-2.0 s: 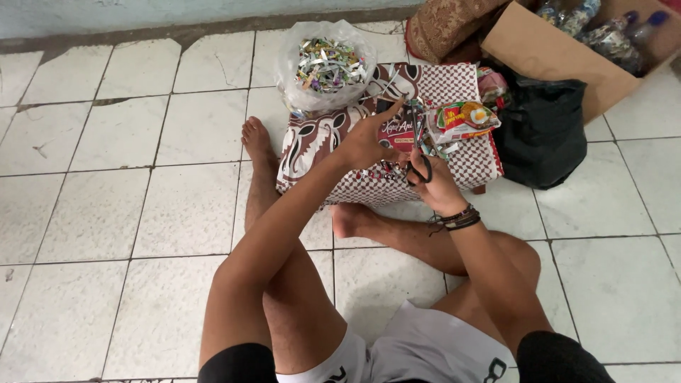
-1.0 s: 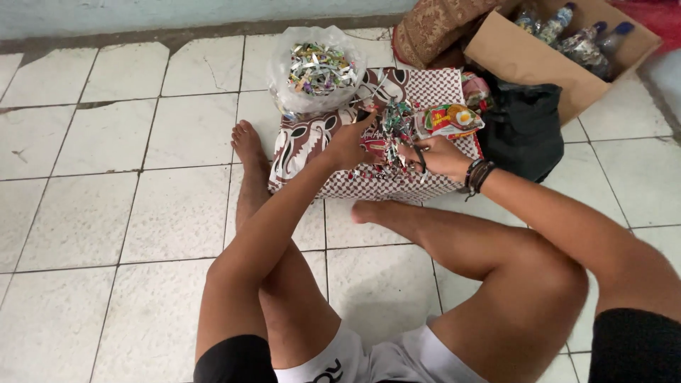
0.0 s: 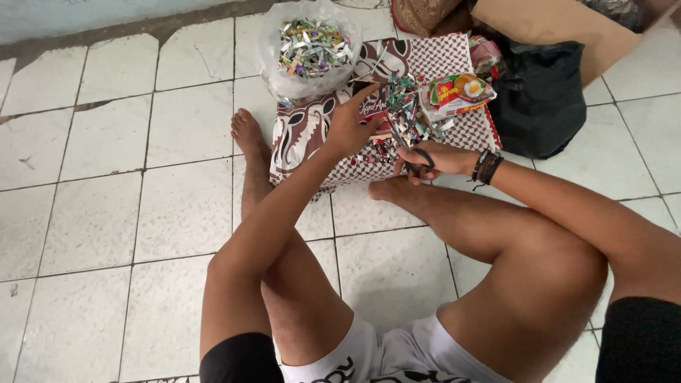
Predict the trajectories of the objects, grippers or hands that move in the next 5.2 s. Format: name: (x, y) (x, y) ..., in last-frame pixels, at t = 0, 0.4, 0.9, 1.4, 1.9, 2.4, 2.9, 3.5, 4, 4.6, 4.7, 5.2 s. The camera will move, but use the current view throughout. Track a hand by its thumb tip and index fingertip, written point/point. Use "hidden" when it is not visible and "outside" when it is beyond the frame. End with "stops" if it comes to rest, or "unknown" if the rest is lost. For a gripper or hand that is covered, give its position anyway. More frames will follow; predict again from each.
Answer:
black-handled scissors: (403, 146) (409, 141) (409, 140) (408, 138) (412, 136) (404, 138) (391, 125) (393, 127) (396, 130) (398, 131) (400, 130) (411, 134)
red and black Kapal Api coffee sachet: (372, 107) (369, 96) (375, 102) (374, 102) (379, 106) (377, 108) (363, 104) (362, 90) (366, 99) (372, 109) (374, 109) (384, 109)
left hand: (382, 121)/(380, 82) (381, 114)/(364, 70) (384, 123)/(371, 74) (384, 121)/(369, 73) (391, 123)/(374, 71) (386, 129)/(372, 73) (369, 122)/(362, 70) (374, 107)/(360, 64) (380, 114)/(366, 65) (386, 127)/(362, 80) (388, 127)/(365, 81) (392, 121)/(376, 77)
right hand: (391, 150)/(401, 176) (400, 144)/(401, 173) (398, 145)/(405, 172) (394, 152)/(417, 174) (400, 150)/(413, 166) (389, 150)/(402, 163) (380, 133)/(390, 150) (383, 137)/(386, 150) (389, 139)/(391, 152) (383, 140)/(393, 160) (383, 142)/(392, 161) (391, 151)/(401, 157)

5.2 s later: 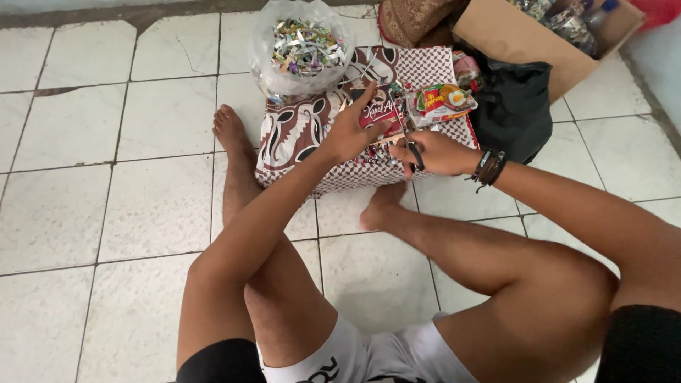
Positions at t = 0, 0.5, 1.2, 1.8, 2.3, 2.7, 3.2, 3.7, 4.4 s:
black-handled scissors: (405, 135) (382, 130) (400, 130) (394, 127) (398, 122) (397, 122) (397, 125) (395, 120) (409, 113)
red and black Kapal Api coffee sachet: (380, 111) (359, 97) (379, 105) (375, 105) (379, 108) (378, 110) (377, 110) (376, 109) (372, 118)
left hand: (387, 122)/(373, 79) (372, 108)/(354, 67) (393, 126)/(380, 74) (387, 123)/(369, 71) (389, 133)/(377, 78) (387, 133)/(376, 81) (383, 132)/(374, 79) (386, 129)/(373, 78) (382, 138)/(370, 87)
right hand: (386, 150)/(394, 158) (370, 137)/(372, 157) (386, 132)/(389, 156) (386, 131)/(389, 153) (389, 118)/(387, 149) (386, 118)/(388, 150) (381, 127)/(387, 151) (387, 126)/(380, 143) (397, 113)/(400, 135)

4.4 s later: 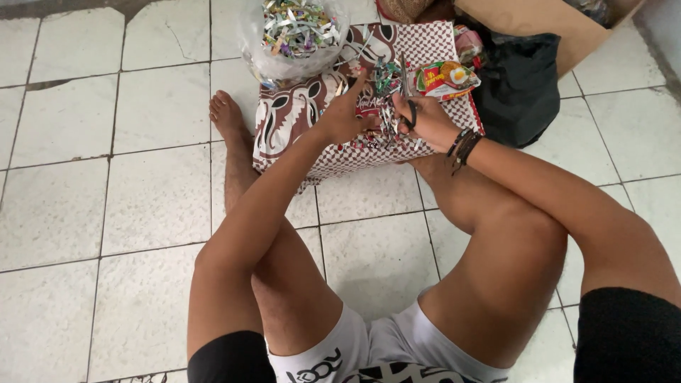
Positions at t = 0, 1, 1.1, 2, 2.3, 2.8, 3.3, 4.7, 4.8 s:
black-handled scissors: (405, 94) (390, 115) (392, 116) (394, 114) (397, 111) stops
red and black Kapal Api coffee sachet: (367, 101) (356, 79) (356, 80) (359, 82) (363, 82) (365, 80) (367, 84) (372, 92) (372, 93)
left hand: (378, 121)/(365, 68) (367, 98)/(362, 62) (369, 99)/(360, 60) (371, 105)/(359, 53) (376, 103)/(363, 50) (378, 105)/(365, 52) (380, 107)/(365, 55) (379, 119)/(370, 58) (380, 122)/(372, 60)
right hand: (393, 94)/(397, 118) (382, 120)/(384, 152) (382, 120)/(385, 150) (382, 126)/(395, 147) (386, 120)/(393, 143) (390, 116)/(395, 139) (389, 117)/(397, 140) (387, 117)/(404, 135) (387, 114)/(400, 134)

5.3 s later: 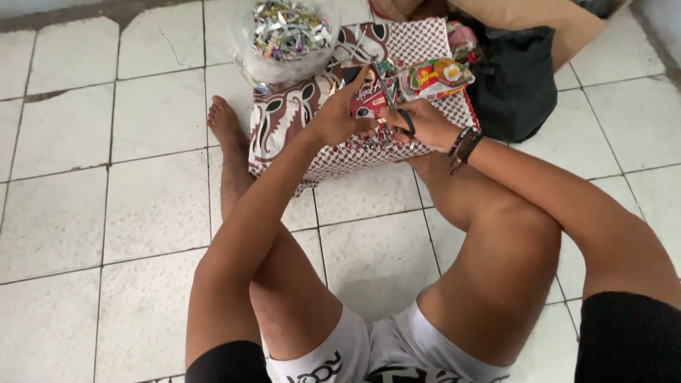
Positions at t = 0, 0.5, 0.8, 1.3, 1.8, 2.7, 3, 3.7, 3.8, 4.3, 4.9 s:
black-handled scissors: (394, 104) (393, 105) (394, 103) (394, 104) (403, 96) (398, 110) (399, 120) (387, 113) stops
red and black Kapal Api coffee sachet: (367, 95) (370, 102) (367, 93) (368, 98) (371, 101) (345, 73) (347, 76) (349, 75) (349, 74) (349, 74) (351, 79)
left hand: (376, 124)/(367, 63) (377, 125)/(373, 69) (372, 124)/(372, 69) (371, 126)/(367, 73) (372, 128)/(371, 75) (354, 98)/(345, 54) (353, 99)/(347, 63) (367, 95)/(347, 60) (367, 96)/(346, 60) (368, 96)/(345, 56) (368, 103)/(350, 65)
right hand: (380, 115)/(407, 131) (381, 109)/(394, 131) (379, 109)/(404, 127) (380, 110)/(404, 129) (389, 99)/(397, 126) (384, 112)/(390, 142) (381, 122)/(396, 150) (379, 120)/(386, 150) (378, 121)/(386, 150) stops

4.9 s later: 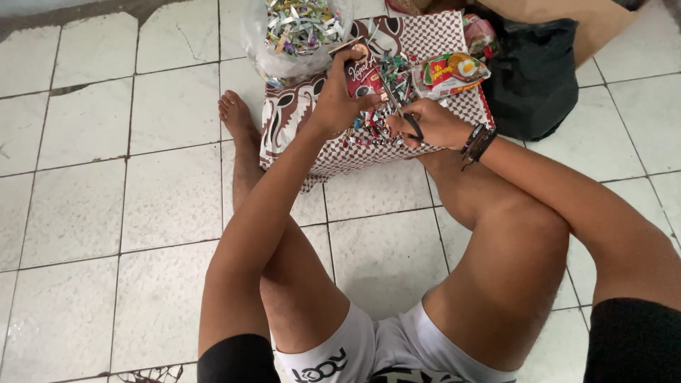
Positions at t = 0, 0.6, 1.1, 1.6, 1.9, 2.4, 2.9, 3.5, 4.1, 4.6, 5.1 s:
black-handled scissors: (398, 107) (398, 106) (401, 102) (405, 102) (406, 108) (420, 111) (430, 99) (496, 107) (625, 143) (549, 120) (473, 69)
red and black Kapal Api coffee sachet: (362, 72) (366, 80) (378, 87) (382, 92) (385, 104) (361, 109) (352, 106) (356, 44) (383, 55) (375, 40) (373, 39)
left hand: (379, 97)/(361, 58) (382, 104)/(361, 61) (384, 112)/(368, 70) (389, 123)/(381, 85) (397, 141)/(388, 99) (373, 132)/(362, 103) (364, 135)/(355, 109) (345, 77)/(358, 47) (385, 76)/(382, 63) (389, 70)/(369, 50) (386, 55)/(380, 35)
right hand: (386, 120)/(395, 141) (386, 119)/(417, 131) (389, 109)/(400, 130) (390, 108)/(403, 129) (390, 118)/(407, 134) (399, 120)/(417, 139) (412, 109)/(439, 126) (475, 110)/(486, 131) (586, 151)/(588, 168) (509, 148)/(528, 155) (472, 75)/(440, 110)

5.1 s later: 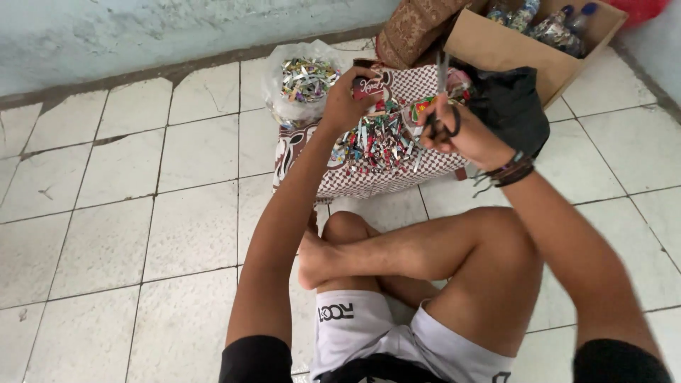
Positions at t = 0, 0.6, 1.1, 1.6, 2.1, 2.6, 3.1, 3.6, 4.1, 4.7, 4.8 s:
black-handled scissors: (442, 96) (398, 161) (394, 166) (390, 166) (388, 164) (387, 164) (387, 163) stops
red and black Kapal Api coffee sachet: (368, 82) (361, 114) (368, 128) (369, 129) (367, 127) (367, 129) stops
left hand: (379, 93)/(373, 79) (373, 129)/(360, 127) (372, 142)/(363, 137) (375, 143)/(366, 138) (374, 144)/(362, 138) (374, 145)/(362, 137) (376, 146)/(363, 137) (377, 147)/(364, 137) (376, 150)/(366, 133) stops
right hand: (440, 99)/(422, 129) (390, 161)/(387, 183) (381, 171)/(388, 186) (377, 171)/(386, 182) (374, 170)/(382, 185) (375, 165)/(381, 184) stops

